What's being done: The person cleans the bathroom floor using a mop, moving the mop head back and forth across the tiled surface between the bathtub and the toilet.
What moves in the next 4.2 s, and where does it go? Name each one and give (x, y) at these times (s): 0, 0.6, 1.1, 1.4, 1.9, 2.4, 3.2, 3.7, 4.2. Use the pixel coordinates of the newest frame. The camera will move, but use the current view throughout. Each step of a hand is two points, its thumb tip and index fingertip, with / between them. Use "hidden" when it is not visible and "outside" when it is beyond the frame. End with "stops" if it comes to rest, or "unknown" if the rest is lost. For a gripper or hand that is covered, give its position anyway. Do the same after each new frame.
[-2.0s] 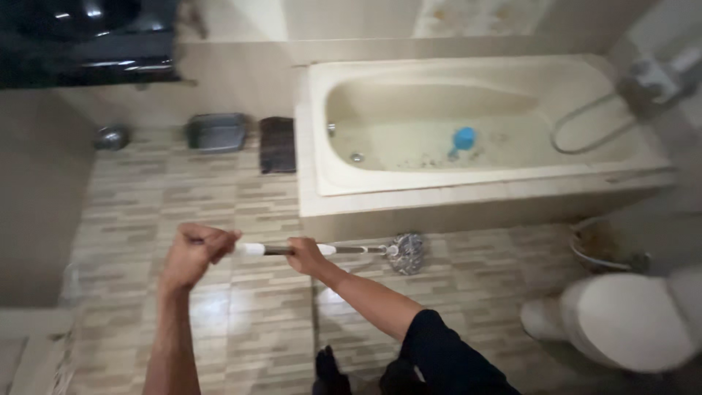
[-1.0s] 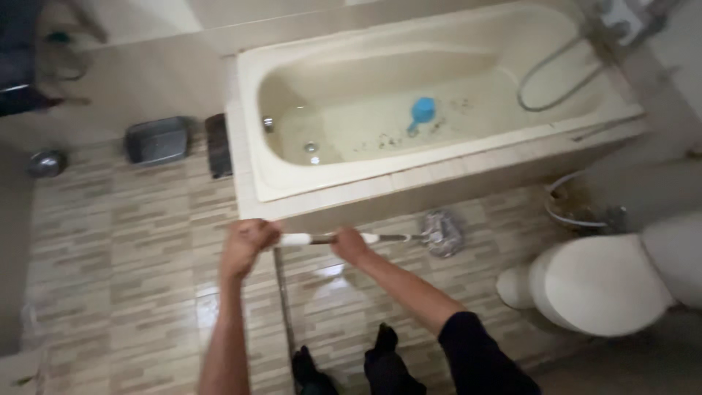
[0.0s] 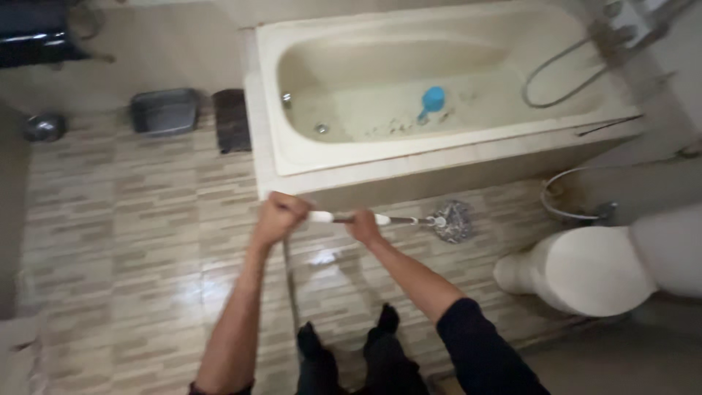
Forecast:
mop with white and steel handle and grey string head: (383, 219) (209, 279) (388, 230) (478, 222) (476, 224) (261, 261) (379, 223) (531, 209) (455, 207)
left hand: (306, 207)/(303, 216) outside (291, 228)/(287, 245) (410, 219)/(413, 229) (412, 226)/(414, 234) (87, 281)/(102, 280) (288, 227)/(280, 239) (500, 231)/(482, 241) (383, 187)/(389, 216)
right hand: (346, 223)/(348, 222) (142, 307)/(153, 303) (349, 243)/(350, 241) (440, 234)/(444, 230) (437, 232)/(443, 228) (198, 279)/(209, 276) (334, 238)/(336, 236) (495, 228)/(496, 222) (407, 217)/(414, 215)

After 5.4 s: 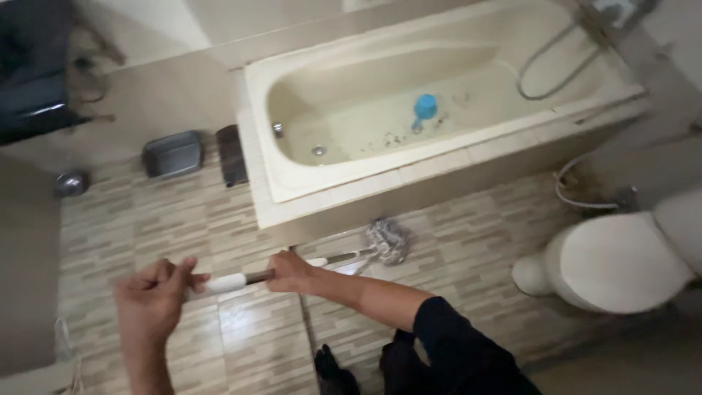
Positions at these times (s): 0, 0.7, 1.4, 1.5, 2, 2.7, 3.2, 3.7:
mop with white and steel handle and grey string head: (316, 262) (508, 204) (314, 262) (271, 281) (259, 304) (513, 218) (458, 236) (235, 303)
left hand: (191, 259)/(174, 294) (468, 205)/(462, 223) (193, 243)/(191, 270) (108, 269)/(102, 305) (77, 321)/(60, 351) (466, 215)/(452, 221) (385, 230)/(388, 251) (23, 330)/(36, 331)
right hand: (275, 283)/(281, 280) (471, 218)/(474, 214) (271, 271)/(274, 266) (222, 291)/(226, 284) (203, 327)/(209, 326) (469, 230)/(471, 227) (414, 242)/(422, 242) (172, 329)/(184, 318)

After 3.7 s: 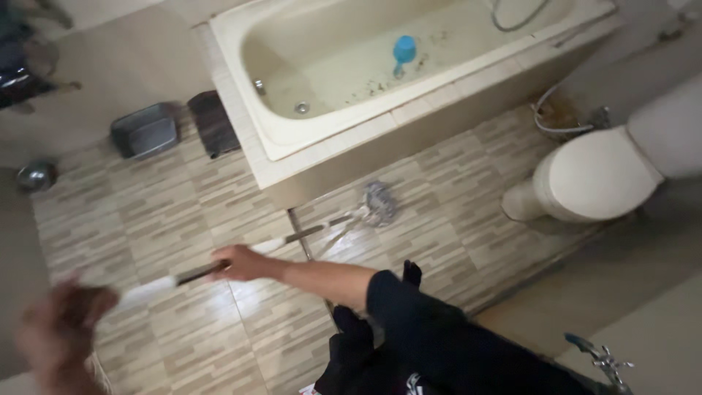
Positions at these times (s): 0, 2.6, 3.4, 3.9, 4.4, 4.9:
mop with white and steel handle and grey string head: (269, 246) (226, 277) (463, 136) (491, 137) (316, 205) (220, 282)
left hand: (77, 287)/(88, 287) outside (404, 134)/(401, 145) (441, 149)/(448, 160) (165, 215)/(180, 242) outside
right hand: (211, 280)/(218, 270) (182, 319)/(187, 319) (423, 161)/(428, 159) (455, 156)/(458, 150) (275, 222)/(281, 219) (172, 315)/(184, 310)

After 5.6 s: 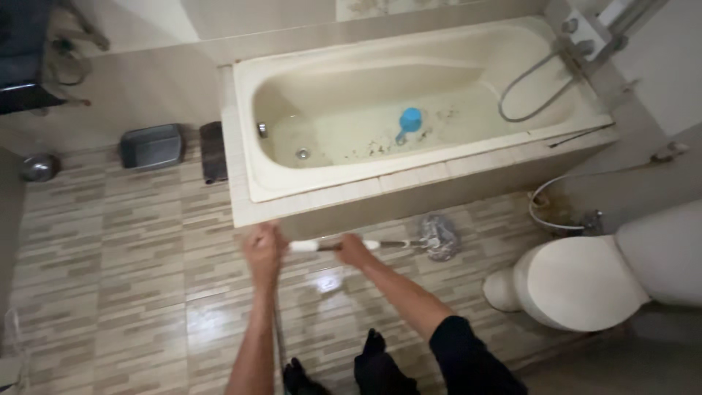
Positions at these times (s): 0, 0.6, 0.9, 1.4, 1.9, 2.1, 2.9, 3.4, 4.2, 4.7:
mop with white and steel handle and grey string head: (372, 245) (420, 239) (309, 261) (109, 350) (265, 288) (365, 252) (348, 242) (124, 328) (355, 247) (465, 224)
left hand: (272, 224)/(280, 236) (348, 219)/(349, 240) (184, 238)/(193, 253) outside (82, 300)/(99, 321) (263, 248)/(275, 257) (253, 219)/(258, 237) outside (247, 244)/(255, 264) (428, 218)/(420, 240)
right hand: (333, 251)/(339, 250) (382, 241)/(387, 237) (276, 260)/(278, 258) (88, 357)/(102, 357) (232, 302)/(237, 301) (337, 261)/(337, 260) (320, 241)/(323, 242) (95, 347)/(104, 342) (321, 259)/(324, 257) (438, 233)/(439, 227)

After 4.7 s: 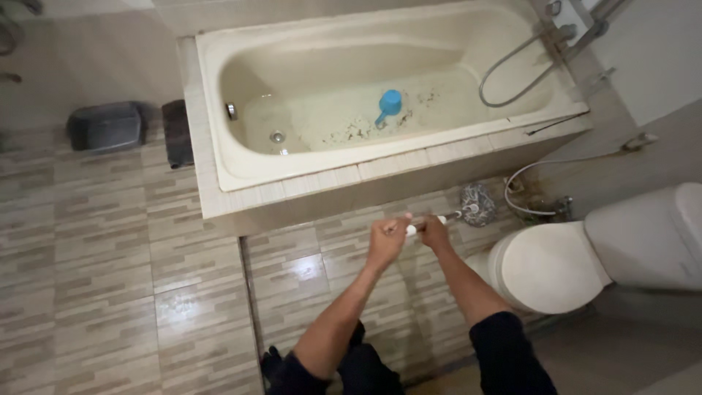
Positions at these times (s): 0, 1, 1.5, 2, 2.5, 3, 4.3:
mop with white and steel handle and grey string head: (441, 221) (43, 365) (192, 305) (412, 230) (418, 238) (208, 285) (407, 213)
left hand: (404, 216)/(395, 239) outside outside (344, 209)/(338, 232) (353, 243)/(353, 259) outside/(4, 305) (336, 201)/(330, 220)
right hand: (414, 226)/(415, 221) (18, 372)/(34, 368) (160, 312)/(163, 312) (376, 233)/(379, 231) (381, 245)/(388, 242) (167, 289)/(173, 287) (375, 221)/(375, 215)

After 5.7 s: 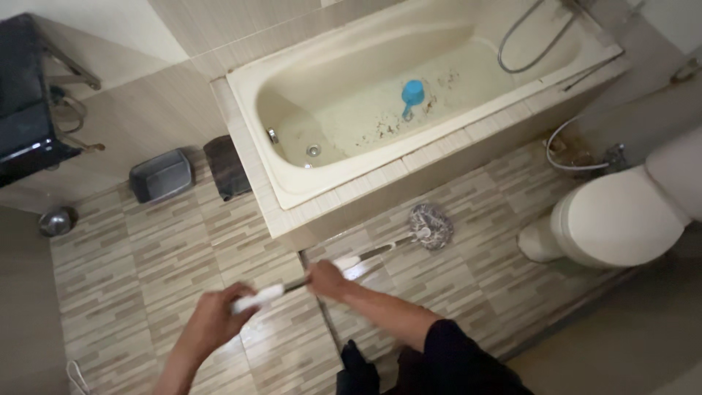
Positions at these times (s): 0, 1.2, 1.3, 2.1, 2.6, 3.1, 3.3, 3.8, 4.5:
mop with white and steel handle and grey string head: (347, 263) (448, 217) (417, 227) (344, 270) (480, 215) (423, 223) (360, 241) (264, 303) (446, 218)
left hand: (256, 308)/(253, 292) (401, 235)/(404, 227) (366, 240)/(368, 230) (274, 297)/(270, 285) (456, 234)/(456, 224) (380, 231)/(377, 223) (299, 253)/(296, 241) (151, 349)/(147, 334) (402, 227)/(401, 223)
right hand: (310, 282)/(311, 281) (406, 227)/(413, 222) (371, 237)/(377, 230) (308, 275)/(308, 274) (447, 227)/(449, 222) (381, 228)/(382, 223) (316, 246)/(317, 243) (216, 317)/(224, 313) (413, 225)/(411, 223)

